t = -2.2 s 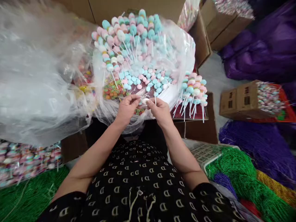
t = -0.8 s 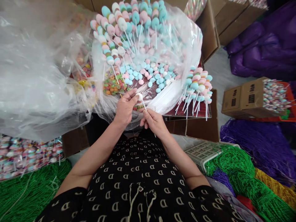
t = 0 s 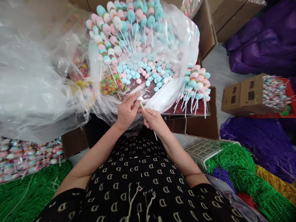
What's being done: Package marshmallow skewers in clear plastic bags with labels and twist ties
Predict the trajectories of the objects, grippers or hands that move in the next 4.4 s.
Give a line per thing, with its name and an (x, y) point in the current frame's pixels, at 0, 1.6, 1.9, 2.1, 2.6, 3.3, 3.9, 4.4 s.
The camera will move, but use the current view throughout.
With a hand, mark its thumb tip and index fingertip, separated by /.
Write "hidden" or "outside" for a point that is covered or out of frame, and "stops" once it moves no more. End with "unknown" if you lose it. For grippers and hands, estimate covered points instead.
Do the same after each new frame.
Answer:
white skewer stick: (145, 112) (140, 107) (142, 105) (143, 104) (149, 105) (140, 108) (137, 109) (137, 110)
white marshmallow: (140, 99) (136, 99) (142, 104) (143, 103) (149, 106) (140, 107) (138, 108) (137, 109)
orange gummy ring: hidden hidden hidden hidden hidden (120, 95) (126, 93) (126, 92)
left hand: (139, 101)/(141, 94) (134, 101)/(139, 96) (138, 105)/(144, 100) (122, 95)/(124, 88) (120, 90)/(118, 87) (122, 95)/(124, 92) (128, 95)/(125, 89) (127, 93)/(124, 90)

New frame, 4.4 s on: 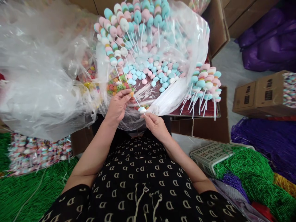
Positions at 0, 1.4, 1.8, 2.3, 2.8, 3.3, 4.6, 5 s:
left hand: (133, 94)/(129, 91) (132, 95)/(129, 95) (132, 93)/(128, 95) (130, 92)/(127, 94) (130, 93)/(128, 96) (130, 93)/(126, 96) (130, 93)/(131, 98) (133, 95)/(132, 97)

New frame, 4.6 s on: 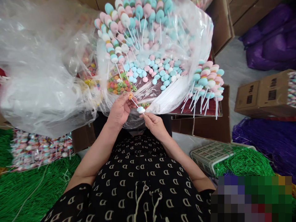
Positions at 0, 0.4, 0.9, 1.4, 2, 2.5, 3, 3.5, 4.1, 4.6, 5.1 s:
white skewer stick: (141, 110) (142, 111) (153, 108) (152, 110) (146, 112) (151, 108) (153, 108) (150, 110) (147, 109) (157, 101) (167, 101)
white marshmallow: (141, 110) (142, 110) (153, 108) (152, 109) (146, 112) (151, 108) (153, 108) (150, 109) (148, 109) (158, 101) (167, 101)
orange gummy ring: (131, 96) (133, 95) (134, 97) (138, 96) (139, 99) (150, 104) (151, 105) (148, 105) (146, 106) (157, 97) (167, 97)
green gummy ring: hidden hidden hidden hidden hidden hidden hidden (135, 90) (140, 92) (157, 94) (167, 95)
left hand: (131, 91)/(131, 96) (134, 93)/(132, 94) (135, 95)/(133, 95) (137, 95)/(136, 96) (139, 97)/(136, 99) (135, 97)/(138, 96) (132, 96)/(133, 95) (135, 94)/(136, 91) (139, 94)/(139, 93) (147, 90)/(149, 88) (144, 80)/(145, 79)
right hand: (142, 115)/(139, 118) (142, 115)/(139, 118) (154, 113)/(151, 117) (153, 115)/(150, 120) (147, 117)/(144, 122) (152, 111)/(147, 116) (153, 112)/(148, 116) (150, 114)/(146, 118) (147, 113)/(144, 119) (157, 104)/(152, 109) (166, 105)/(161, 109)

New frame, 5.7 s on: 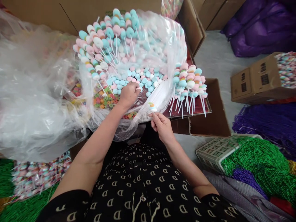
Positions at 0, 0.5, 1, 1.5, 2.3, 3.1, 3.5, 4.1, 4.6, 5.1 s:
white skewer stick: (153, 109) (151, 109) (152, 104) (146, 101) (139, 111) (139, 119) (137, 121) (136, 120) stops
white marshmallow: (153, 109) (151, 110) (151, 100) (144, 95) (139, 110) (139, 119) (137, 121) (136, 119) stops
orange gummy ring: (152, 105) (150, 106) (151, 97) (143, 91) (137, 106) (136, 116) (135, 118) (134, 116) (133, 115) hidden
green gummy ring: (151, 103) (149, 103) (150, 95) (142, 89) (136, 104) (135, 114) (134, 116) (133, 115) (132, 113) hidden
blue marshmallow: (138, 89) (133, 85) (135, 95) (137, 104) (127, 105) (126, 105) (129, 108) (132, 110) (130, 111) (136, 109)
pink marshmallow: hidden hidden (133, 99) (131, 105) (124, 108) (126, 107) (128, 106) (131, 108) (129, 108) (134, 110)
left hand: (138, 91)/(140, 89) (131, 88)/(132, 87) (135, 97)/(132, 95) (132, 105)/(131, 103) (130, 103)/(130, 104) (129, 106)/(128, 102) (130, 108)/(131, 104) (131, 111)/(135, 105) (125, 101)/(133, 103) (132, 106)/(136, 108)
right hand: (152, 114)/(149, 117) (150, 114)/(147, 118) (147, 106)/(144, 106) (138, 102)/(141, 106) (139, 114)/(135, 117) (140, 124)/(136, 127) (137, 125)/(134, 128) (135, 123)/(132, 127) stops

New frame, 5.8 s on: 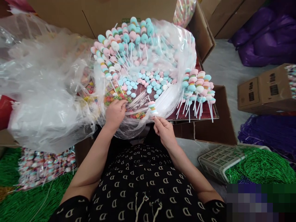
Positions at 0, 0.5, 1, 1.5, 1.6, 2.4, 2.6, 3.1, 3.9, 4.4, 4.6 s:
white skewer stick: (154, 112) (149, 114) (144, 116) (140, 116) (141, 116) (146, 112) (148, 112) (140, 118) (142, 118) (153, 112) (153, 111)
white marshmallow: (154, 113) (150, 115) (145, 117) (141, 118) (142, 118) (147, 114) (149, 114) (141, 119) (144, 120) (155, 114) (154, 114)
blue marshmallow: (152, 106) (147, 108) (141, 111) (138, 111) (138, 112) (145, 108) (147, 108) (137, 114) (139, 115) (151, 108) (151, 108)
pink marshmallow: (152, 104) (146, 106) (140, 108) (137, 109) (137, 109) (144, 106) (146, 105) (136, 112) (137, 113) (150, 106) (150, 105)
green gummy ring: hidden hidden (128, 101) (132, 102) (132, 102) (143, 102) (144, 102) (133, 110) (135, 110) (148, 103) (149, 103)
orange gummy ring: hidden hidden hidden hidden hidden hidden hidden (126, 106) (130, 106) (134, 113) hidden
left hand: (125, 103)/(128, 101) (130, 103)/(131, 102) (129, 101)/(127, 103) (132, 101)/(128, 103) (133, 101)/(129, 103) (125, 103)/(128, 102) (122, 107)/(124, 106) (126, 107)/(126, 105) (130, 108)/(132, 105) (132, 114)/(137, 113) (126, 109)/(130, 107)
right hand: (155, 117)/(149, 120) (150, 120)/(145, 122) (145, 122)/(140, 125) (141, 122)/(138, 126) (141, 123)/(138, 126) (146, 119)/(144, 122) (148, 119)/(145, 121) (142, 124)/(140, 128) (145, 124)/(143, 128) (154, 118)/(150, 122) (155, 118)/(151, 122)

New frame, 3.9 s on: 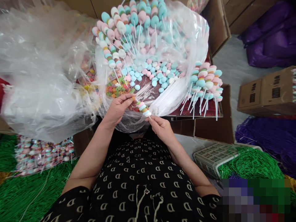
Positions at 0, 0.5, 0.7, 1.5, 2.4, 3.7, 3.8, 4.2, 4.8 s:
white skewer stick: (145, 111) (158, 106) (158, 105) (152, 109) (145, 106) (161, 105) (161, 106) (161, 106) (164, 106)
white marshmallow: (147, 113) (159, 108) (159, 108) (153, 111) (146, 108) (161, 108) (161, 108) (161, 109) (164, 109)
blue marshmallow: (143, 108) (156, 102) (156, 101) (150, 104) (144, 102) (160, 102) (160, 102) (160, 102) (164, 102)
pink marshmallow: (141, 105) (155, 99) (155, 98) (149, 102) (142, 100) (159, 99) (159, 100) (159, 100) (163, 100)
green gummy ring: (138, 103) (153, 96) (154, 96) (147, 99) (141, 98) (159, 96) (159, 97) (160, 97) (163, 97)
orange gummy ring: (134, 98) (136, 106) hidden hidden hidden hidden hidden hidden hidden
green gummy ring: hidden hidden hidden hidden (139, 96) (159, 94) (159, 95) (159, 96) (163, 95)
left hand: (134, 100)/(136, 97) (135, 107)/(140, 106) (129, 101)/(133, 100) (131, 96)/(131, 95) (137, 94)/(137, 95) (136, 87)/(139, 84) (136, 88)/(138, 86) (137, 88)/(139, 87) (152, 84)/(154, 82)
right hand: (149, 118)/(145, 122) (159, 113)/(154, 116) (159, 113)/(154, 116) (153, 116)/(148, 119) (146, 112)/(143, 116) (161, 112)/(155, 116) (161, 112)/(155, 117) (162, 112)/(156, 117) (165, 113)/(158, 117)

